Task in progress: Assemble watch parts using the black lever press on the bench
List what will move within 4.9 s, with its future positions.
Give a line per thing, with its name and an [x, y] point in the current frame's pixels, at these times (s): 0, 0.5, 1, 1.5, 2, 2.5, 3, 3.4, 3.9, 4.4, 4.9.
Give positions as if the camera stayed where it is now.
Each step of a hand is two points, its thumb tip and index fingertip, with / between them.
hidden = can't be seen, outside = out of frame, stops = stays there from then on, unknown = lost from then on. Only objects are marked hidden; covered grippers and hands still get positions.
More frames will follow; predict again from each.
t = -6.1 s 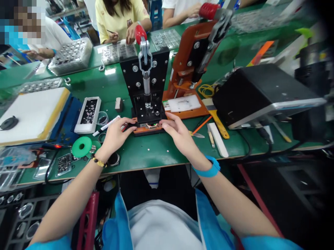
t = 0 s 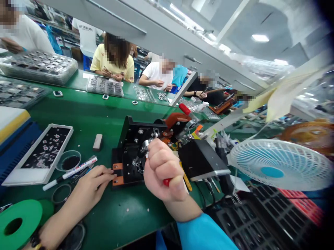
rose-gold watch with black strap: hidden hidden hidden hidden [116, 183] [118, 174] [117, 177] [125, 195] [147, 203] [158, 202] [157, 203]
red-handled lever of the black press: [167, 177] [164, 178] [176, 174] [198, 150] [173, 95] stops
left hand: [150, 179]/[156, 181] [150, 178]/[157, 179] [152, 177]/[157, 177] [151, 178]/[156, 178] [149, 180]/[153, 174] [151, 180]/[153, 174] [154, 186]/[152, 179] [162, 220]/[167, 210] outside outside outside
right hand: [213, 178]/[199, 180] [205, 175]/[195, 179] [197, 170]/[199, 181] [221, 142]/[229, 166] [211, 107]/[212, 98] [174, 186]/[177, 175] [178, 186]/[176, 180] [178, 209]/[175, 199] [182, 219]/[182, 203] [190, 221]/[187, 203] [190, 217]/[186, 204]

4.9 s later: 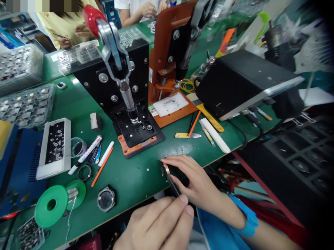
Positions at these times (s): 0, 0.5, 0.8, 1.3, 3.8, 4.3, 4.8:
rose-gold watch with black strap: [168, 172] [163, 172] [163, 170] [164, 169] hidden hidden [148, 170]
left hand: [224, 222]/[230, 213] [213, 214]/[219, 211] [207, 210]/[215, 209] [210, 211]/[218, 208] unknown
right hand: [211, 174]/[203, 164] [207, 176]/[200, 163] [206, 176]/[199, 163] [207, 176]/[200, 161] [191, 173]/[189, 160] [193, 172]/[192, 158] [202, 176]/[201, 167]

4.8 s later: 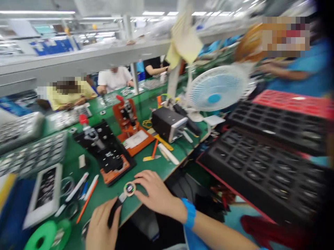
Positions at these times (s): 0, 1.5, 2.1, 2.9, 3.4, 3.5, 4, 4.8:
rose-gold watch with black strap: [129, 189] [106, 177] [95, 199] [103, 186] stops
left hand: [157, 213]/[157, 203] [144, 179]/[144, 178] [137, 184]/[143, 176] unknown
right hand: [173, 196]/[172, 188] [175, 192]/[169, 183] [171, 195]/[167, 185] [170, 200]/[168, 193] stops

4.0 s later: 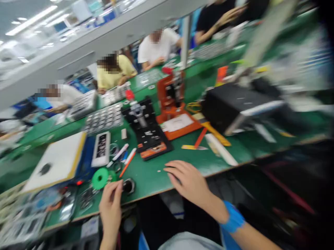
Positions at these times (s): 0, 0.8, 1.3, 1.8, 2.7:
left hand: [160, 188]/[161, 184] [163, 186]/[163, 184] [167, 195]/[168, 183] [169, 177]/[170, 170] [178, 154]/[178, 152]
right hand: [209, 174]/[203, 172] [206, 175]/[202, 172] [207, 174]/[202, 172] [208, 170]/[201, 164] [198, 160]/[194, 150]

